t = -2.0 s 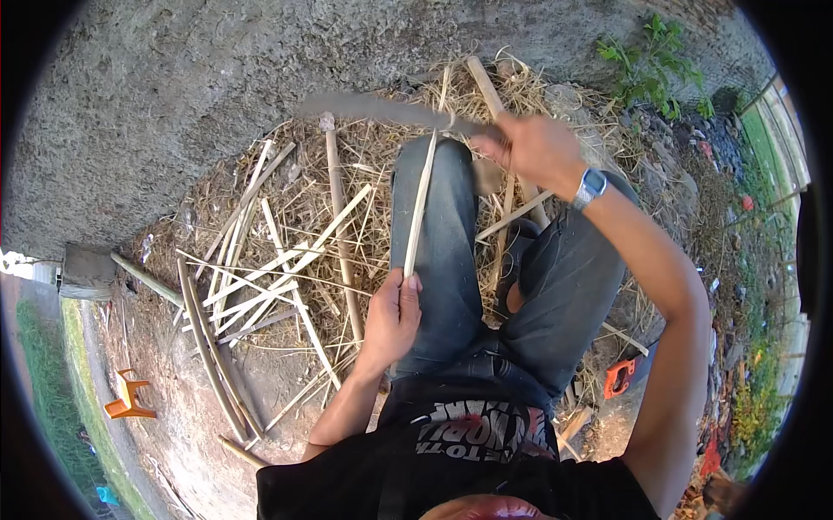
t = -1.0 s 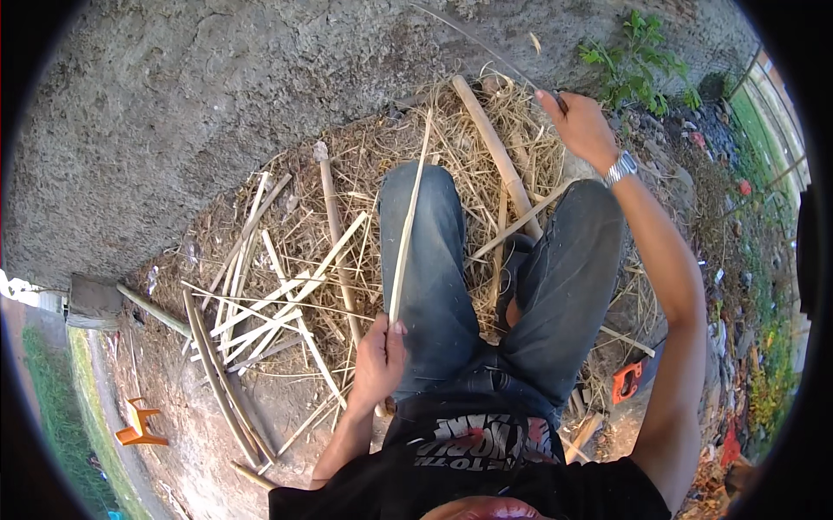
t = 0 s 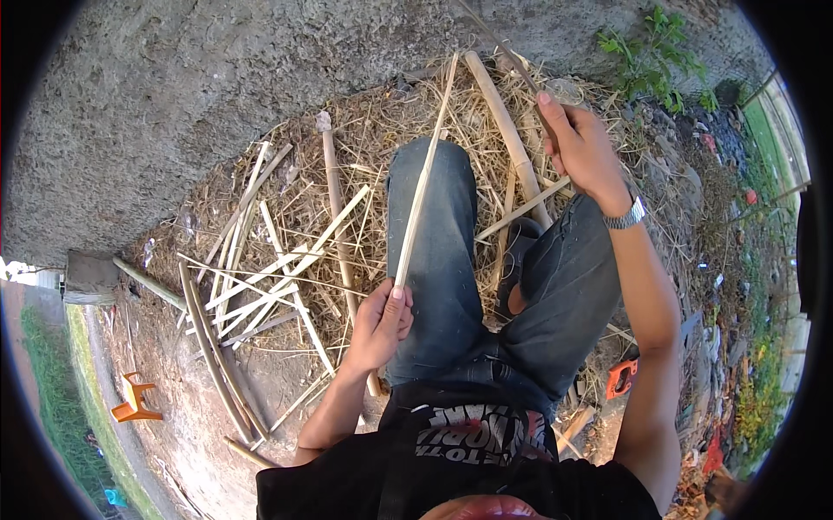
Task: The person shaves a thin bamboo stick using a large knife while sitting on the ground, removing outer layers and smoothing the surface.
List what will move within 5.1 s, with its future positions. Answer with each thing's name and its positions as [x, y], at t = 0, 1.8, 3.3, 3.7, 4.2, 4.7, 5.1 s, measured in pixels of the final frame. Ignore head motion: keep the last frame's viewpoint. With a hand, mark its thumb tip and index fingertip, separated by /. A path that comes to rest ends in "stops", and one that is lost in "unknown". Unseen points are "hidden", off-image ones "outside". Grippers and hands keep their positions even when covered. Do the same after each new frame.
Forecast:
large knife with wooden handle: [514, 62] [517, 93] [416, 142] [388, 245] [409, 190] [425, 137] [402, 171]
thin bamboo stick: [424, 179] [420, 220] [441, 254] [412, 226] [424, 232] [423, 230] [410, 235]
left hand: [398, 282]/[407, 304] [382, 305]/[395, 309] [365, 309]/[368, 310] [394, 261]/[410, 278] [418, 260]/[428, 276] [409, 274]/[419, 292] [393, 287]/[398, 306]
right hand: [542, 92]/[546, 141] [533, 115]/[539, 154] [519, 199]/[534, 181] [482, 262]/[489, 248] [493, 200]/[503, 184] [510, 152]/[514, 139] [499, 165]/[501, 152]

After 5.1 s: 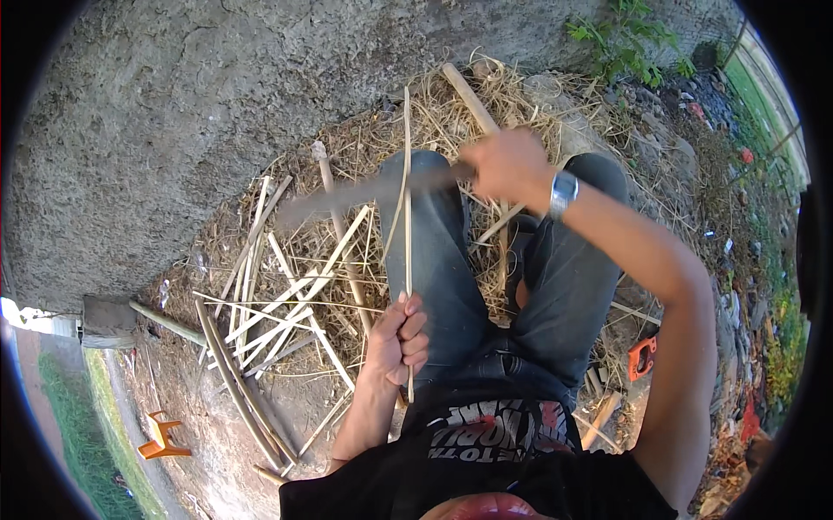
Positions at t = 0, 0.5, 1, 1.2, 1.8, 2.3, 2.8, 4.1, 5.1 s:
large knife with wooden handle: [397, 185] [432, 75] [395, 223] [389, 229] [440, 90] [392, 215] [396, 237] [394, 274] [447, 86]
thin bamboo stick: [409, 240] [382, 217] [410, 232] [401, 214] [423, 254] [401, 231] [407, 234] [418, 226] [428, 213]
left hand: [398, 290]/[404, 306] [383, 269]/[376, 280] [403, 259]/[400, 275] [401, 261]/[398, 274] [410, 306]/[412, 325] [395, 263]/[402, 279] [402, 279]/[405, 295] [414, 264]/[420, 276] [421, 270]/[423, 296]
right hand: [484, 167]/[485, 154] [506, 132]/[519, 134] [484, 210]/[482, 196] [479, 220]/[474, 203] [514, 120]/[519, 115] [479, 220]/[481, 204] [488, 227]/[485, 212] [489, 252]/[489, 237] [446, 156]/[473, 158]

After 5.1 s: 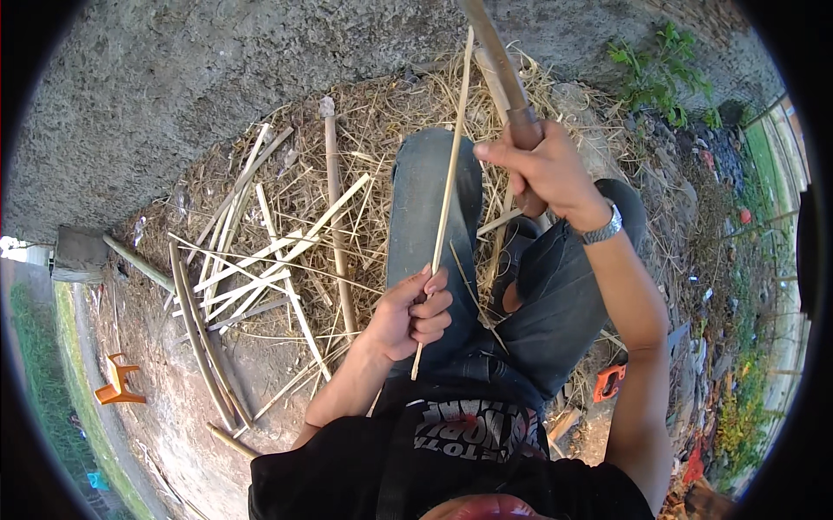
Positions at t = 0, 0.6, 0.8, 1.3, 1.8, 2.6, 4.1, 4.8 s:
large knife with wooden handle: [502, 71] [504, 88] [514, 84] [523, 85] [400, 236] [482, 63] [490, 81] [477, 163]
thin bamboo stick: [446, 201] [470, 209] [477, 209] [479, 209] [430, 206] [405, 221] [435, 242] [462, 213]
left hand: [426, 262]/[424, 291] [439, 270]/[436, 299] [447, 273]/[453, 298] [453, 274]/[464, 304] [423, 243]/[437, 261] [394, 268]/[402, 294] [413, 283]/[396, 304] [442, 250]/[454, 266]
right hand: [482, 145]/[509, 155] [469, 183]/[501, 176] [475, 180]/[506, 172] [484, 180]/[507, 167] [498, 251]/[506, 231] [538, 138]/[550, 136] [554, 137]/[554, 135] [461, 191]/[478, 190]

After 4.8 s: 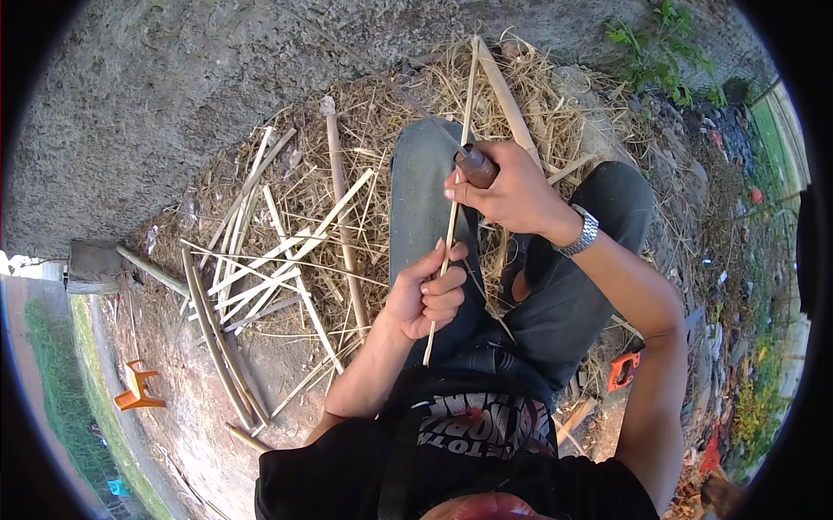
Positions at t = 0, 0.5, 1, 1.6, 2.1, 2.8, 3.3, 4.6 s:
large knife with wooden handle: [466, 151] [395, 198] [424, 197] [410, 236] [449, 115] [428, 131] [553, 43] [407, 102]
thin bamboo stick: [454, 201] [420, 179] [431, 178] [450, 179] [443, 192] [434, 209] [406, 205] [408, 197]
left hand: [438, 240]/[450, 255] [416, 245]/[424, 252] [424, 248]/[433, 259] [441, 253]/[450, 265] unknown
right hand: [451, 180]/[469, 178] [486, 221]/[498, 206] [515, 205]/[514, 184] [508, 215]/[506, 200] [531, 148]/[531, 135] [525, 114]/[523, 107] [552, 60]/[562, 69] [497, 116]/[499, 111]

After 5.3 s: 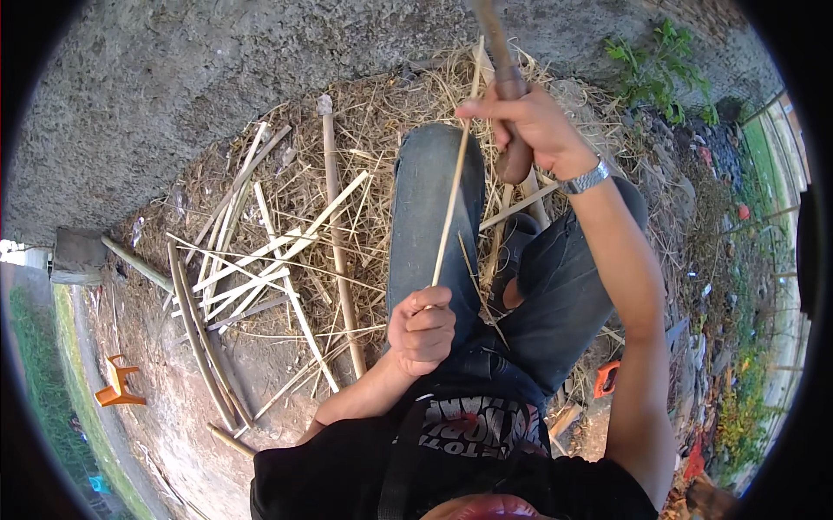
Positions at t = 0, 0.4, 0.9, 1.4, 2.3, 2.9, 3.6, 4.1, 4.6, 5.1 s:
large knife with wooden handle: [502, 62] [485, 98] [490, 81] [398, 220] [404, 226] [457, 106] [409, 189] [402, 255] [430, 184] [539, 66]
thin bamboo stick: [454, 192] [459, 201] [471, 181] [431, 183] [443, 190] [457, 205] [428, 205] [436, 209] [450, 212] [434, 218]
left hand: [425, 294]/[411, 305] [438, 294]/[422, 314] [455, 258]/[466, 245] [427, 234]/[425, 255] [436, 252]/[445, 222] [441, 271]/[452, 242] [410, 269]/[428, 242] [417, 272]/[425, 272] [435, 266]/[443, 269] [414, 293]/[419, 299]
right hand: [475, 95]/[491, 104] [465, 133]/[490, 133] [477, 148]/[495, 147] [501, 220]/[495, 203] [507, 211]/[502, 194] [539, 147]/[531, 131] [514, 217]/[507, 200] [514, 243]/[510, 228] [524, 212]/[517, 192] [572, 123]/[573, 117]

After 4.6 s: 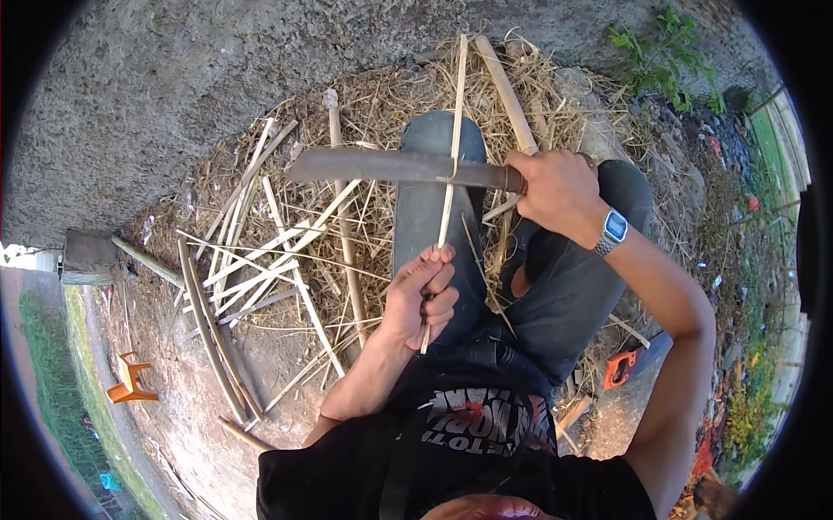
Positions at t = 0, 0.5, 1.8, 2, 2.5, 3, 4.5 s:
large knife with wooden handle: [429, 169] [534, 50] [536, 42] [573, 43] [482, 71] [433, 117] [407, 155]
thin bamboo stick: [449, 195] [433, 202] [460, 205] [400, 168] [434, 80] [381, 170] [419, 194]
left hand: [435, 249]/[443, 252] [415, 276]/[420, 282] [419, 297]/[432, 308] [412, 253]/[429, 256] [444, 174]/[401, 145] [363, 192]/[353, 199] [417, 210]/[427, 194]
right hand: [523, 194]/[516, 175] [570, 105]/[571, 100] [573, 102]/[575, 94] [547, 89]/[561, 90] [515, 190]/[529, 181] [546, 160]/[550, 137] [464, 169]/[497, 163]

